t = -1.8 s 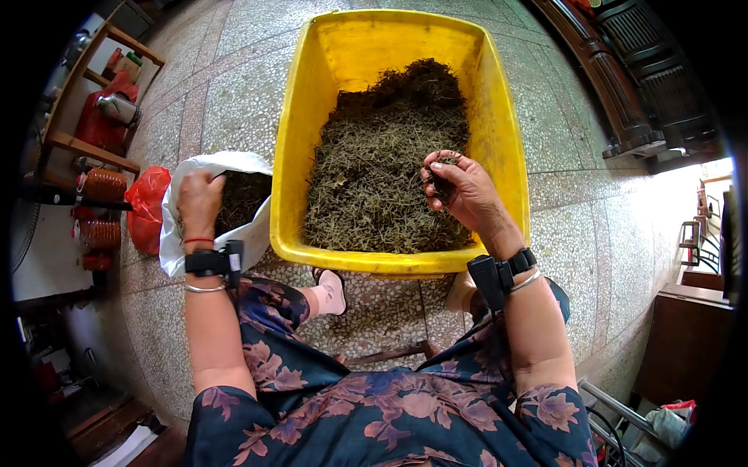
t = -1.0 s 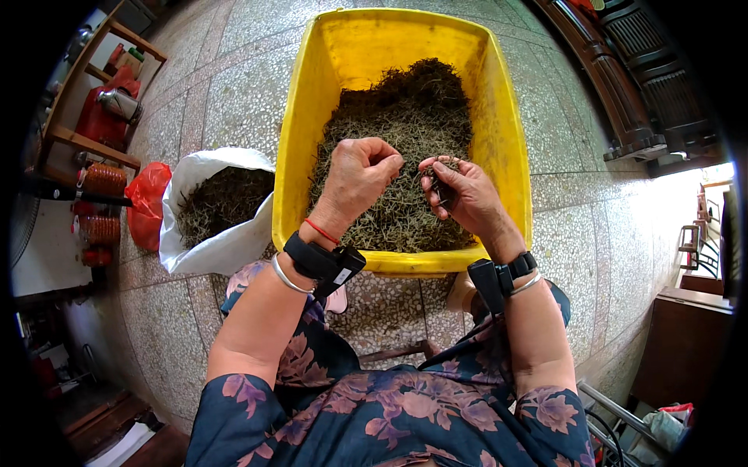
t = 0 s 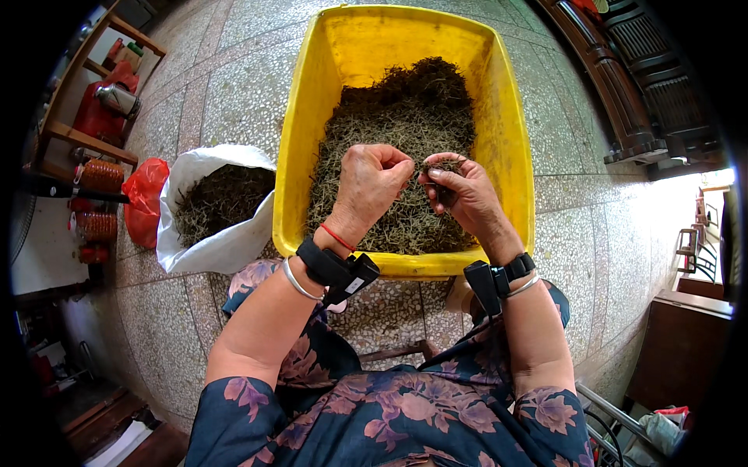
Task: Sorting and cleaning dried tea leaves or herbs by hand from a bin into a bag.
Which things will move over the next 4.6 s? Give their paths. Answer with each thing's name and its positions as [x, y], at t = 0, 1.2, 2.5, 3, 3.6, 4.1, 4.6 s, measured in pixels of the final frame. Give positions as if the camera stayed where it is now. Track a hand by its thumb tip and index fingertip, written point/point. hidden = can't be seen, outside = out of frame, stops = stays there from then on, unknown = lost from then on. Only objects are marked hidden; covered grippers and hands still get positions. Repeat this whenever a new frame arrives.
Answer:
handful of dried tea leaves: [445, 184] [448, 191] [454, 209] [453, 199] [448, 210] [445, 214] [453, 203]
left hand: [412, 163]/[412, 168] [404, 158]/[406, 162] [418, 138]/[416, 148] [433, 163]/[433, 163] [442, 173]/[438, 176] [445, 184]/[442, 184] [418, 152]/[416, 160]
right hand: [434, 168]/[430, 161] [444, 183]/[429, 170] [443, 187]/[429, 193] [455, 191]/[436, 153] [446, 198]/[426, 165] [439, 197]/[419, 169] [446, 190]/[433, 160]

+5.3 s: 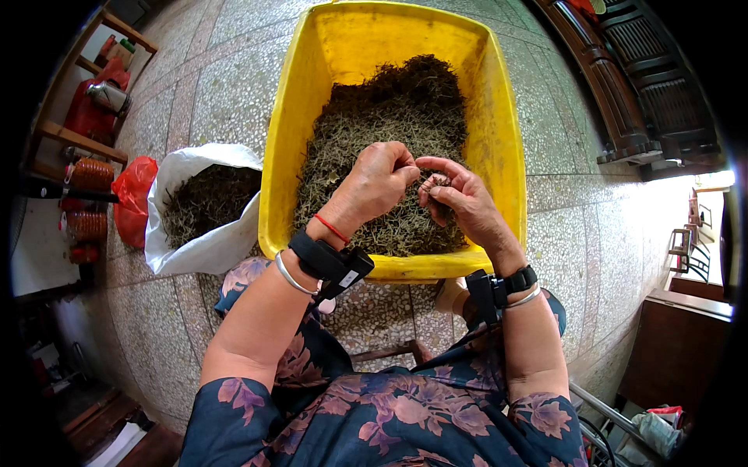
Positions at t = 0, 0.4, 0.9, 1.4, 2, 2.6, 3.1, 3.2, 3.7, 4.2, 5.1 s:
handful of dried tea leaves: [441, 203] [444, 202] [442, 207] [440, 212] [446, 216] [434, 221] [442, 214] [447, 220] [434, 203] [446, 204] [437, 183]
left hand: [416, 167]/[409, 173] [414, 164]/[407, 172] [422, 169]/[418, 174] [411, 165]/[406, 170] [413, 177]/[411, 177] [424, 184]/[419, 185] [410, 168]/[403, 176] [408, 162]/[401, 171] [414, 166]/[407, 176] [347, 138]/[343, 143] [290, 139]/[291, 137]
right hand: [432, 187]/[419, 164] [434, 181]/[421, 173] [431, 181]/[422, 188] [426, 184]/[423, 198] [425, 191]/[417, 189] [418, 206]/[410, 207] [420, 192]/[415, 202] [422, 198]/[418, 205] [416, 175]/[413, 190] [426, 178]/[424, 192] [442, 189]/[421, 162]

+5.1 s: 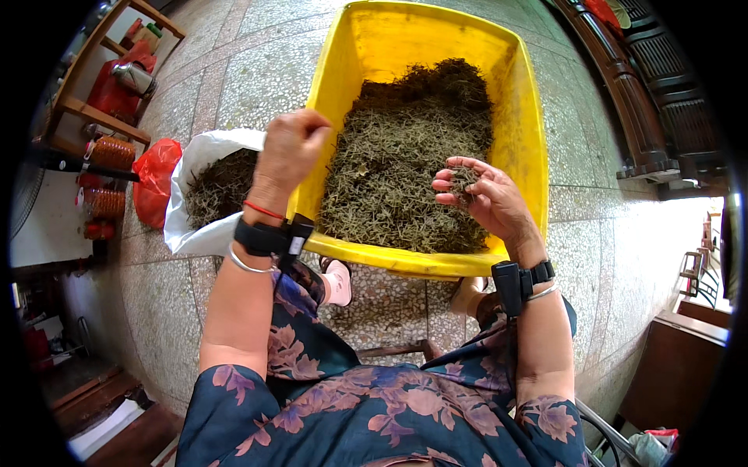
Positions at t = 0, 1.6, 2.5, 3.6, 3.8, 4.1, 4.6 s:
handful of dried tea leaves: [463, 183] [460, 186] [458, 209] [473, 218] [473, 219] [470, 208] [468, 204]
left hand: [322, 129]/[323, 127] [424, 173]/[421, 174] [450, 175]/[445, 173] [454, 169]/[450, 173] [455, 177]/[452, 177] [448, 181]/[445, 181] [450, 194]/[444, 188]
right hand: [468, 190]/[449, 161] [460, 180]/[448, 168] [451, 185]/[440, 194] [457, 194]/[451, 201] [458, 191]/[452, 201] [465, 177]/[456, 199] [465, 171]/[456, 195]

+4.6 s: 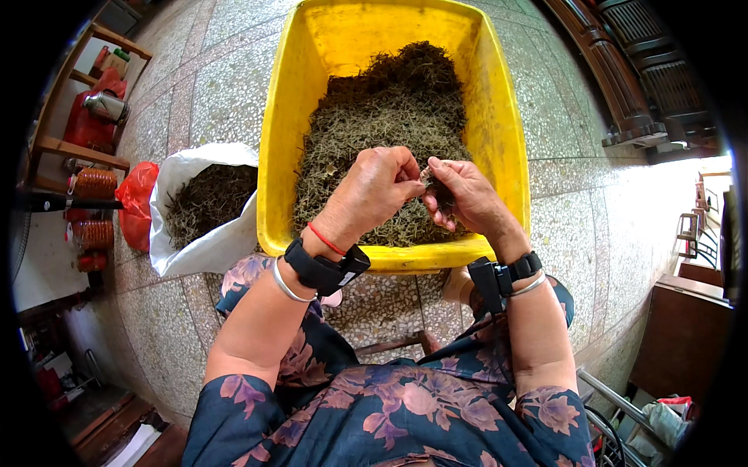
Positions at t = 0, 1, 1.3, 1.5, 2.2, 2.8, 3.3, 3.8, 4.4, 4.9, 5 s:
handful of dried tea leaves: [441, 193] [437, 186] [436, 190] [434, 190] [426, 183] [421, 170] [417, 173] [413, 174] [425, 182] stops
left hand: [421, 184]/[413, 179] [407, 161]/[404, 166] [404, 153]/[402, 158] [407, 156]/[404, 161] [412, 155]/[408, 162] [395, 146]/[394, 152] [396, 155]/[395, 165] [392, 160]/[390, 169] [390, 158]/[386, 165] [389, 153]/[388, 160] [388, 151]/[386, 157]
right hand: [434, 158]/[427, 185] [428, 154]/[421, 170] [421, 158]/[416, 172] [420, 159]/[415, 172] [416, 154]/[412, 166] [408, 142]/[404, 151] [405, 146]/[398, 150] [405, 162]/[394, 157] [410, 154]/[410, 165] stops

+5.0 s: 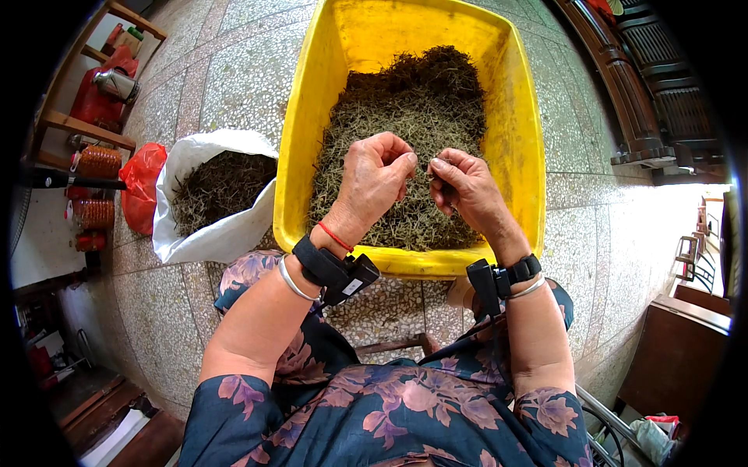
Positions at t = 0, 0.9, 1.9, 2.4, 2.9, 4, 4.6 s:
left hand: [417, 155]/[414, 161] [421, 158]/[420, 157] [415, 163]/[404, 161] [354, 146]/[350, 145] [204, 203]/[206, 198] [240, 139]/[252, 132] [227, 197]/[233, 163]
right hand: [437, 158]/[433, 171] [432, 161]/[431, 174] [426, 153]/[425, 163] [437, 162]/[441, 175] [441, 175]/[440, 170] [467, 176]/[466, 175] [468, 180]/[466, 177]

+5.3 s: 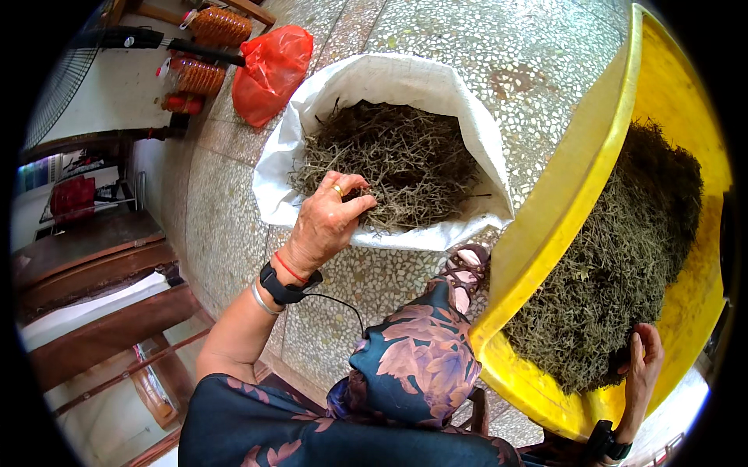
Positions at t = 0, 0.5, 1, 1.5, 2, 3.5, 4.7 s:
handful of dried tea leaves: hidden hidden hidden hidden [608, 346] [667, 389] [664, 360]
left hand: [350, 210]/[372, 199] [364, 213]/[378, 202] [370, 226]/[388, 198] [526, 423]/[572, 419] [642, 421]/[650, 408] [699, 308]/[694, 321] [681, 395]/[680, 393]
right hand: [638, 333]/[636, 327] [636, 338]/[637, 329] [636, 339]/[638, 329] [577, 319]/[618, 279] [589, 357]/[609, 331] [675, 386]/[686, 365] [682, 346]/[687, 330]

